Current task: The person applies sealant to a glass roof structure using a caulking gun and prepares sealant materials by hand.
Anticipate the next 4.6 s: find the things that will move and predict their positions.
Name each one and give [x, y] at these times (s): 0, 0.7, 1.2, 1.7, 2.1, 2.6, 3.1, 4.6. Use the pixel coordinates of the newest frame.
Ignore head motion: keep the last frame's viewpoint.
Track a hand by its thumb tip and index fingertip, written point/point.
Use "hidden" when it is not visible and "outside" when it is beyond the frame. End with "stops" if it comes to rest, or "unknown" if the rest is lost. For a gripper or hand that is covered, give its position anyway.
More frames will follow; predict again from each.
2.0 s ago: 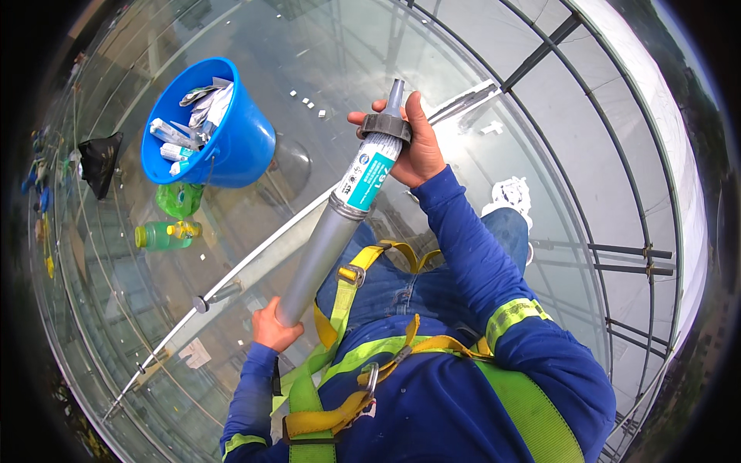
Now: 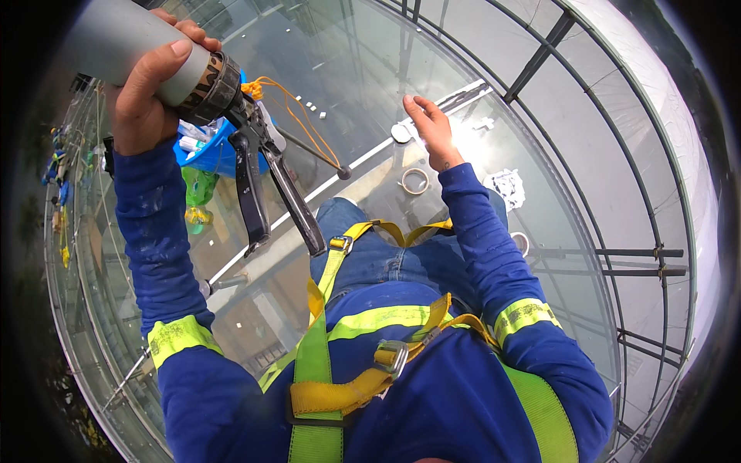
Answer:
silver caulking gun: [156, 58] [399, 49] [536, 124] [561, 99] [553, 90] [546, 88] [531, 95] [490, 120]
left hand: [184, 53]/[190, 24] [437, 84]/[427, 47] [538, 113]/[530, 97] [534, 80]/[535, 90] [527, 80]/[529, 90] [520, 83]/[522, 92] [504, 91]/[507, 99] [456, 120]/[459, 123]
right hand: [410, 96]/[417, 96] [581, 191]/[564, 194] [575, 249]/[576, 223] [610, 149]/[605, 145] [605, 109]/[597, 119] [600, 105]/[593, 116] [591, 118]/[584, 129] [550, 158]/[572, 143]

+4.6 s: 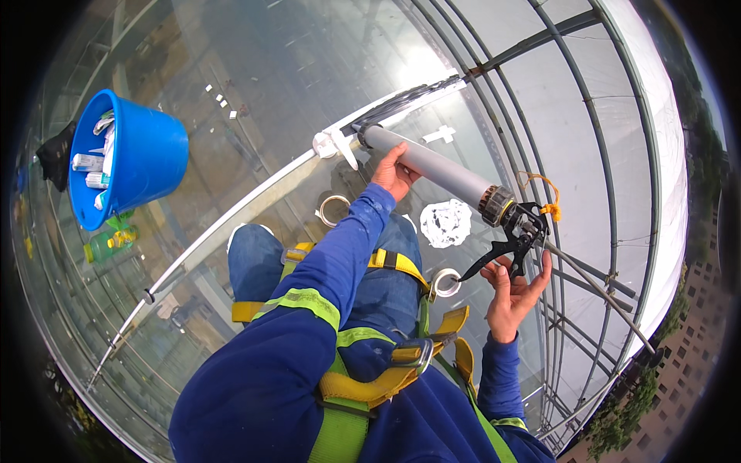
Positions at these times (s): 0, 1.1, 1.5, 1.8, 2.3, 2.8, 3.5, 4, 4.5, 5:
silver caulking gun: [446, 175] [508, 230] [500, 303] [474, 310] [483, 296] stops
flat metal spatula: hidden hidden hidden hidden [385, 194] [340, 141] [363, 129] [404, 105] [443, 89] [456, 83]
left hand: [401, 144]/[407, 144] [485, 197]/[486, 196] [468, 275]/[466, 257] [324, 182]/[320, 179] [330, 163]/[328, 145] [326, 170]/[334, 145] [328, 173]/[333, 146] [329, 176]/[331, 146] stops
right hand: [504, 269]/[544, 250] [548, 335]/[560, 342] [481, 337]/[497, 327] [448, 336]/[464, 332] [401, 192]/[407, 188] [345, 157]/[352, 148] [371, 136]/[374, 136] [413, 113]/[416, 113] [449, 97]/[453, 96] [463, 90]/[467, 88]

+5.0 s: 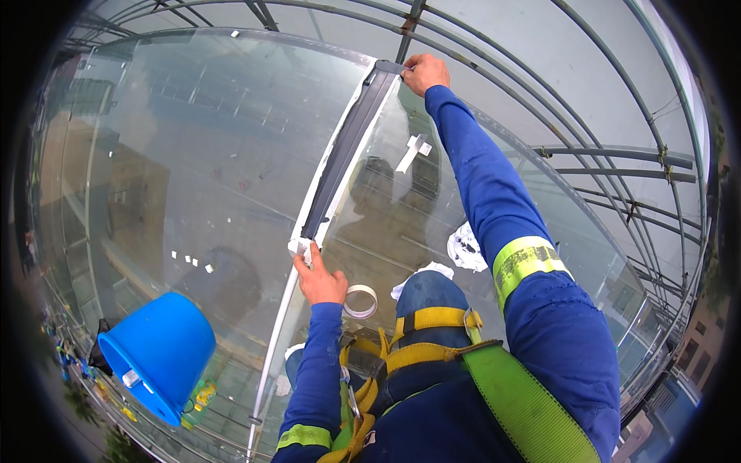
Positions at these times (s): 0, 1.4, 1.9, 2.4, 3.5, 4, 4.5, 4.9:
flat metal spatula: [391, 68] [390, 62] [388, 67] [386, 69] [374, 96] [361, 125] [342, 161] [329, 191]
right hand: [405, 72]/[408, 65] [400, 63]/[399, 61] [401, 72]/[396, 67] [403, 79]/[396, 72] [390, 107]/[382, 100] [376, 135]/[369, 129] [361, 172]/[351, 163] [346, 202]/[338, 194]

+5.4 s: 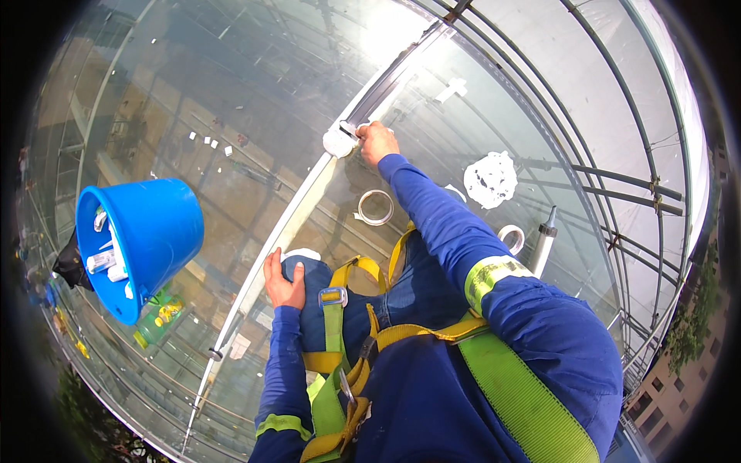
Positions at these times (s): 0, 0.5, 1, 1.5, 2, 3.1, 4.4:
flat metal spatula: [350, 130] [360, 128] [403, 122] [395, 151] [371, 124] hidden [52, 245]
piece of newspaper: hidden hidden [94, 235] [113, 203] [92, 257] [133, 427] [160, 384]
left hand: [298, 266]/[277, 249] [298, 263]/[278, 246] [135, 274]/[122, 272] [105, 216]/[107, 205] [80, 261]/[79, 267] [128, 440]/[104, 422] [163, 392]/[165, 386]
right hand: [364, 142]/[357, 133] [364, 133]/[361, 131] [412, 133]/[409, 134] [409, 159]/[407, 163] [388, 137]/[386, 139] unknown

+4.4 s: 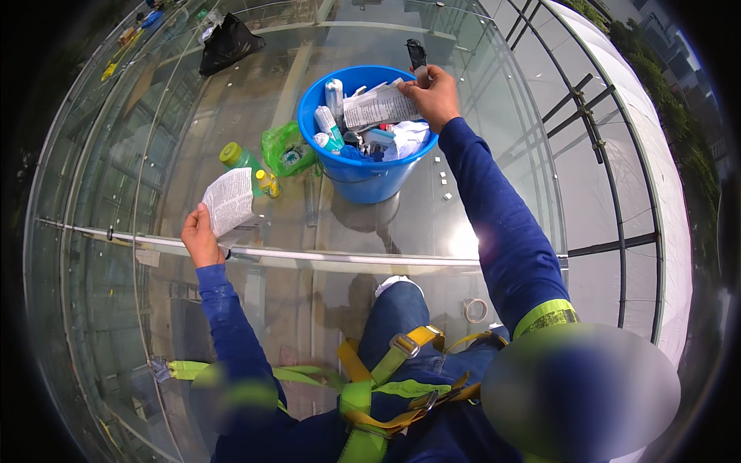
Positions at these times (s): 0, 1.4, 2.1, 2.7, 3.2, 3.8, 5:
flat metal spatula: [419, 63] [554, 323] [534, 317] [518, 330] [516, 328] [521, 330] [522, 315]
piece of newspaper: [229, 200] [541, 312] [536, 304] [529, 294] [519, 286] [531, 299] [532, 310]
left hand: [203, 204]/[210, 205] [542, 305]/[554, 298] [519, 346]/[530, 322] [526, 328]/[528, 319] [521, 311]/[521, 303] [528, 326]/[530, 314] [518, 338]/[527, 330]
right hand: [403, 87]/[411, 74] [542, 346]/[538, 335] [526, 341]/[528, 334] [518, 339]/[517, 336] [516, 338]/[515, 335] [521, 342]/[518, 338] [522, 334]/[519, 330]

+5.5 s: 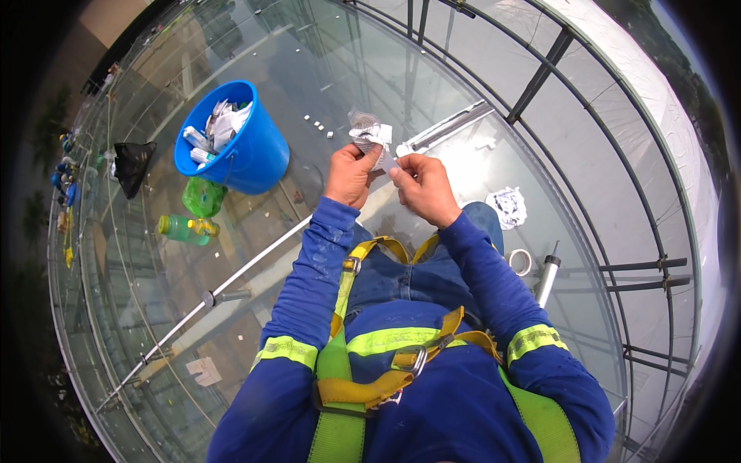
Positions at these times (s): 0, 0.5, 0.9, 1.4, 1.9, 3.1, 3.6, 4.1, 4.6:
flat metal spatula: [386, 160] [390, 166] [399, 151] [391, 155] [396, 157] [498, 119] [414, 153] [430, 146] [503, 111]
piece of newspaper: [370, 134] [366, 136] [360, 141] [380, 145] [366, 139] [327, 197] [332, 200] [333, 200] [331, 206]
left hand: [373, 142]/[378, 142] [378, 143]/[377, 144] [367, 152]/[369, 153] [385, 148]/[388, 157] [366, 143]/[369, 149] [331, 205]/[330, 206] [338, 208]/[335, 206] [337, 209]/[335, 207] [335, 213]/[332, 215]
right hand: [392, 171]/[392, 172] [405, 175]/[405, 175] [418, 168]/[415, 170] [404, 173]/[399, 171] [413, 172]/[404, 167] [496, 128]/[495, 130] [419, 158]/[421, 158] [434, 152]/[435, 153] [504, 115]/[506, 113]

